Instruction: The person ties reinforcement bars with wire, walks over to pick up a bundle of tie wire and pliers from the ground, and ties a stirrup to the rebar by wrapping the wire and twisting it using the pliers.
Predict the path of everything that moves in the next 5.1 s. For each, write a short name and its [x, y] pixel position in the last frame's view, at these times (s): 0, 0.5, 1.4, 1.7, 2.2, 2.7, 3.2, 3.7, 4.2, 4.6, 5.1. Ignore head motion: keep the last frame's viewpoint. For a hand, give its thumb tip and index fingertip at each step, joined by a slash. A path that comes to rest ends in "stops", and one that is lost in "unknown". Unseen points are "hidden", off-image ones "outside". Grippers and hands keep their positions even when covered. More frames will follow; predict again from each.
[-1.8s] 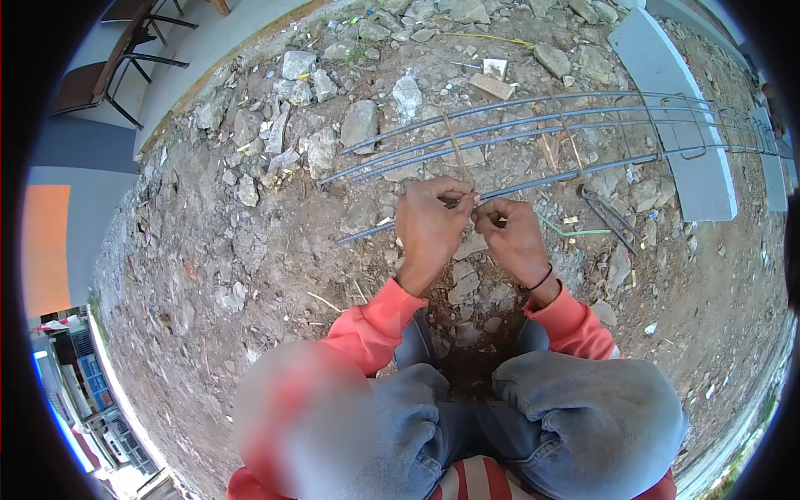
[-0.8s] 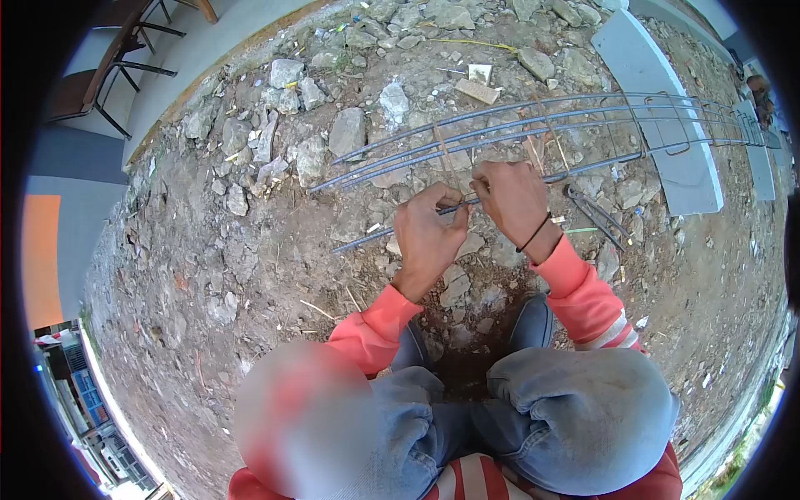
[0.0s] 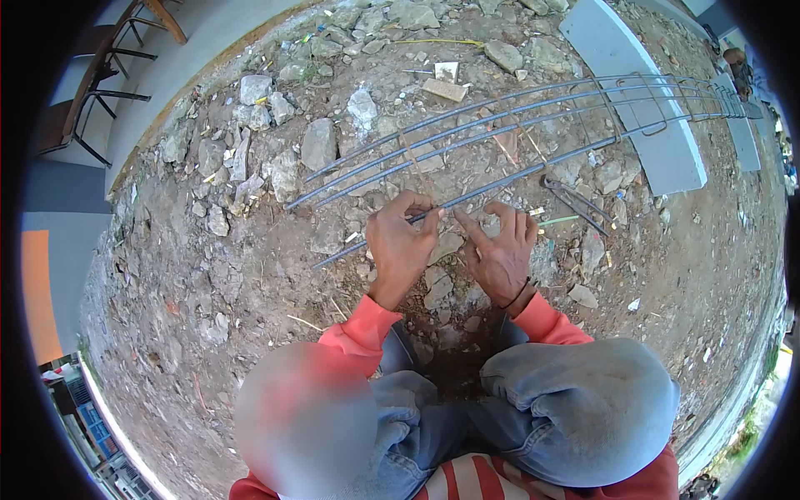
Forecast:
left hand: [440, 213]/[430, 207] [431, 201]/[422, 199] [431, 206]/[422, 204] [434, 207]/[425, 204] [431, 204]/[423, 202] [435, 213]/[435, 209] [425, 229]/[440, 214] [433, 217]/[429, 197] [433, 177]/[433, 186] [435, 181]/[435, 189] [430, 186]/[431, 185]
right hand: [479, 245]/[470, 215] [483, 228]/[474, 196] [508, 328]/[514, 323] [539, 378]/[541, 363] [486, 238]/[495, 191] [452, 229]/[448, 221] [455, 240]/[463, 245] [452, 236]/[448, 235] [440, 209]/[448, 204] [472, 237]/[471, 255] [597, 246]/[605, 223]

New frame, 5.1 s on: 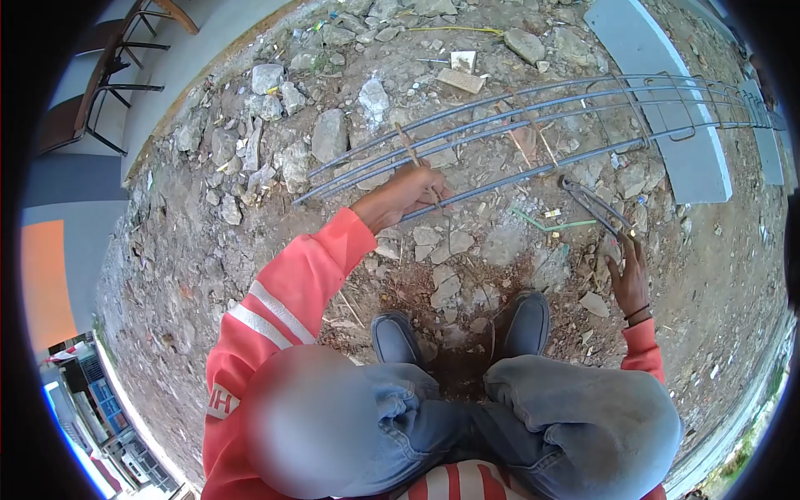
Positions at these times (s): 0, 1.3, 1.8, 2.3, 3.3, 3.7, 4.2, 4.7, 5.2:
long metal pliers: [594, 205] [489, 231] [486, 238] [466, 270] [484, 246] [478, 238] [477, 241] [473, 264] [488, 241]
thin tie wire: [450, 231] [450, 231] [448, 224] [488, 235] [460, 218] [449, 217] [457, 215] [448, 218] [452, 219]
right hand: [612, 256]/[623, 233] [546, 274]/[522, 244] [531, 272]/[524, 258] [479, 320]/[466, 305] [516, 284]/[522, 263] [520, 278]/[515, 266] [498, 271]/[498, 260] [487, 314]/[490, 313] [523, 267]/[538, 246]

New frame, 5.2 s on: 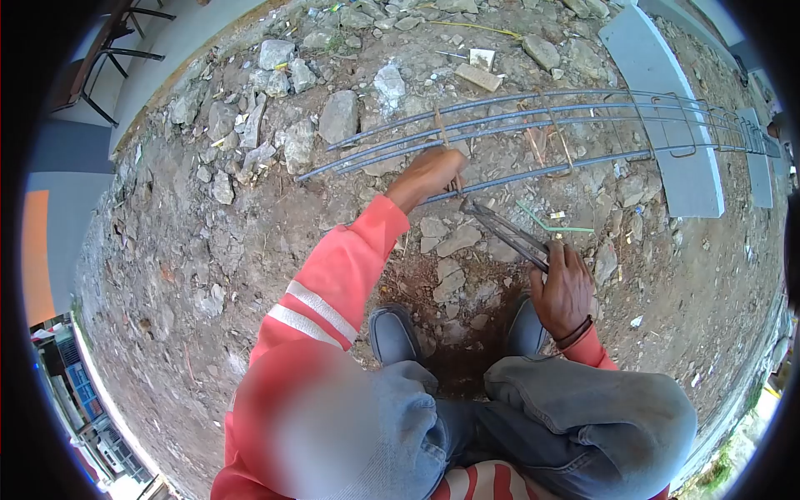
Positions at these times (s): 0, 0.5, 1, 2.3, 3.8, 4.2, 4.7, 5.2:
long metal pliers: [510, 234] [494, 237] [496, 233] [502, 236] [502, 258] [534, 249] [508, 248] [443, 279]
thin tie wire: [472, 210] [508, 232] [468, 207] [472, 205] [462, 198] [495, 201] [465, 204] [623, 272]
left hand: [455, 167]/[455, 169] [460, 167]/[460, 179] [460, 165]/[457, 171] [459, 162]/[456, 175] [478, 154]/[456, 150] [479, 153]/[434, 170] [514, 218]/[491, 206] [437, 205]/[443, 194]
right hand: [540, 262]/[556, 243] [515, 266]/[523, 263] [501, 263]/[526, 267] [516, 280]/[531, 247] [521, 306]/[472, 306] [552, 292]/[532, 277] [558, 283]/[537, 284] [640, 221]/[627, 210]

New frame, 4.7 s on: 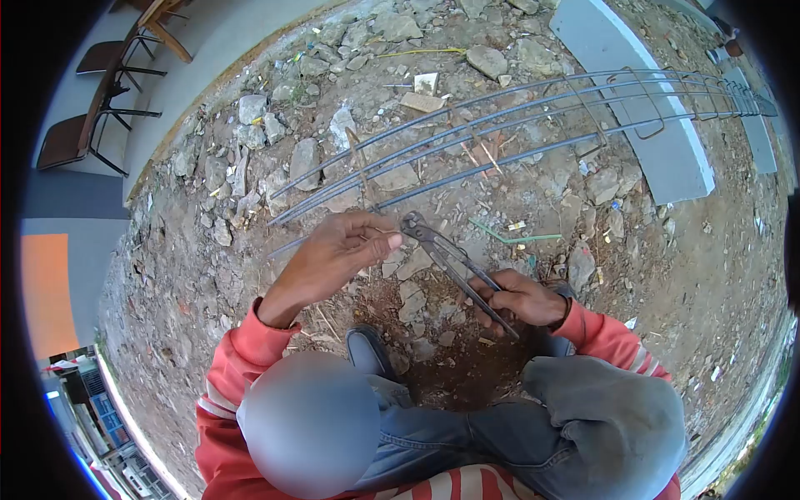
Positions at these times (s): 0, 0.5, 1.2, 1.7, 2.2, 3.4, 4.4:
long metal pliers: [455, 266] [442, 287] [549, 243] [513, 257] [524, 231] stops
thin tie wire: [398, 231] [616, 265] [560, 273] [530, 277] [505, 258] [493, 255] [500, 271]
left hand: [399, 244]/[393, 234] [345, 240]/[348, 230] [482, 222]/[490, 213] [499, 239]/[507, 230] [480, 259]/[472, 238] [485, 267]/[482, 269] [495, 247]/[498, 267]
right hand: [486, 299]/[466, 301] [552, 223]/[534, 214] [621, 316]/[620, 316] [533, 294]/[527, 287] [534, 261]/[525, 274] [510, 260]/[513, 251] [506, 281]/[504, 292]

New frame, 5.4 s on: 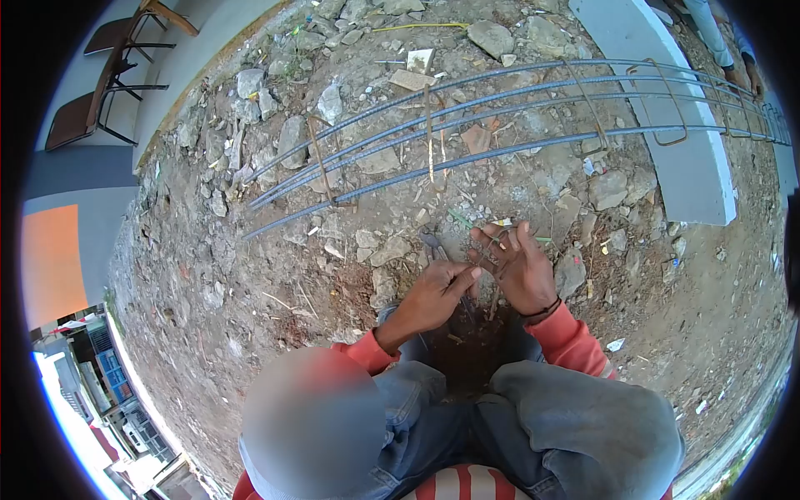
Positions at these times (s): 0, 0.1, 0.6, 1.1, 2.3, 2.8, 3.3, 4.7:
thin tie wire: [484, 260] [498, 267] [450, 270] [490, 265] [464, 257] [452, 249] [455, 183] [457, 196]
left hand: [475, 270]/[467, 290] [485, 285]/[476, 299] [432, 268]/[429, 270] [467, 278]/[468, 275] [467, 234]/[473, 218] [436, 218]/[447, 220] [434, 179]/[422, 161] [451, 185]/[432, 171]
right hand: [519, 221]/[508, 238] [547, 205]/[540, 222] [461, 284]/[468, 293] [517, 210]/[518, 231] [471, 283]/[457, 281] [473, 275]/[457, 266] [474, 201]/[478, 181] [464, 215]/[452, 209]

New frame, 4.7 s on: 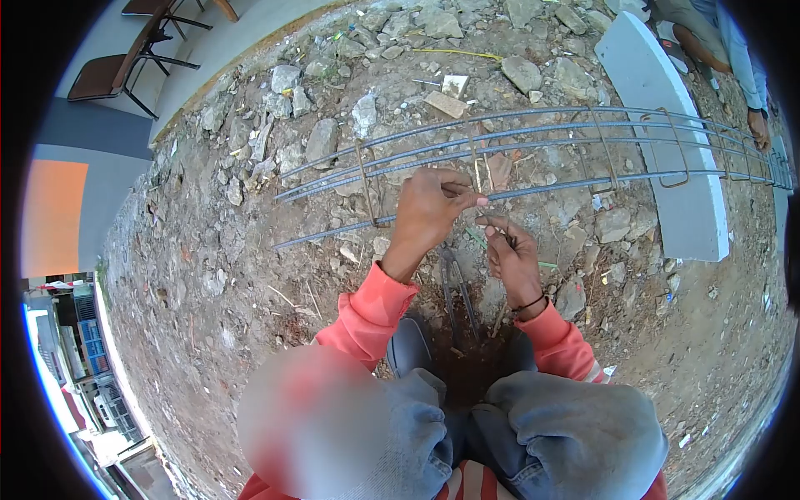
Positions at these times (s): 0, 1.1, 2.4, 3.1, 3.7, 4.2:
thin tie wire: [485, 212] [496, 210] [501, 185] [497, 199] [512, 216] [486, 208]
left hand: [482, 202]/[465, 187] [488, 200]/[478, 188] [492, 202]/[483, 193] [495, 207]/[484, 195] [487, 204]/[485, 198] [487, 217]/[487, 208]
right hand: [488, 231]/[478, 225] [506, 236]/[497, 217] [516, 173]/[538, 162] [504, 197]/[496, 185] [543, 234]/[541, 223] [492, 204]/[502, 203]

